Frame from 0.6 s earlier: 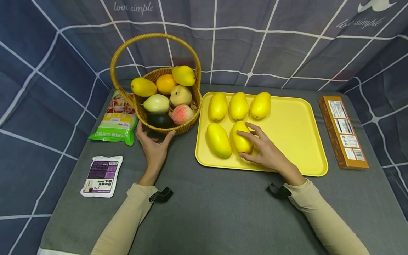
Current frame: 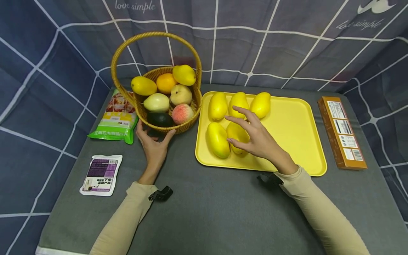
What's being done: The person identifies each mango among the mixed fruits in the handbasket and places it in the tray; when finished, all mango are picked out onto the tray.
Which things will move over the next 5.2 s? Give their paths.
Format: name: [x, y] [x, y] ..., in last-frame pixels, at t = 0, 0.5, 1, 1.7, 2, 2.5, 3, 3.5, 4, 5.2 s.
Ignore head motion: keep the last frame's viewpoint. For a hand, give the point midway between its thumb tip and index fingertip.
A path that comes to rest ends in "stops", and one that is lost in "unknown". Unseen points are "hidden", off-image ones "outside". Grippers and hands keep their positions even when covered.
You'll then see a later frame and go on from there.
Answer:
yellow mango: [184, 75] [184, 75] [180, 75] [181, 75] [182, 74] [181, 73] [174, 77] [169, 77] [169, 77] [206, 100]
right hand: [226, 129] [181, 98] [167, 84] [170, 76] [170, 78] [173, 79] [170, 85] [164, 86] [164, 84] [203, 111]

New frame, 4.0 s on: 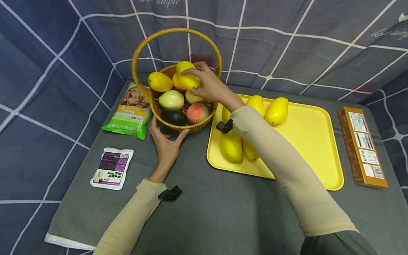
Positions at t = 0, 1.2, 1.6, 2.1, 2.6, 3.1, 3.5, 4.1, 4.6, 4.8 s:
yellow mango: [188, 75] [226, 102] [242, 112] [263, 123] [270, 129] [277, 140] [276, 141] [275, 142] stops
right hand: [182, 81] [223, 113] [240, 125] [260, 136] [268, 141] [273, 151] [273, 151] [272, 151] [267, 140] [253, 127]

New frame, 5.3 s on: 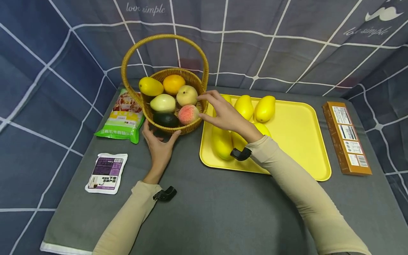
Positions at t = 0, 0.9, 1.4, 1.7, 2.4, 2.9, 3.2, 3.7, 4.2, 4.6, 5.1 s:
yellow mango: [151, 86] [151, 86] [149, 85] [149, 88] [157, 88] [174, 91] [185, 95] [204, 101] [209, 105] [219, 111] [238, 120]
right hand: [195, 106] [154, 86] [138, 83] [138, 86] [149, 89] [168, 97] [180, 103] [200, 111] [207, 118] [217, 124] [238, 132]

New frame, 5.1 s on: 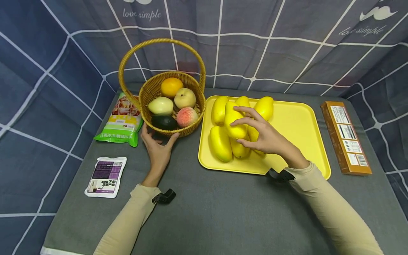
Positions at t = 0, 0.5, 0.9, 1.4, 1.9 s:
yellow mango: [235, 121] [267, 124] [282, 130] [280, 135] [280, 136]
right hand: [235, 134] [265, 136] [281, 141] [279, 144] [279, 146]

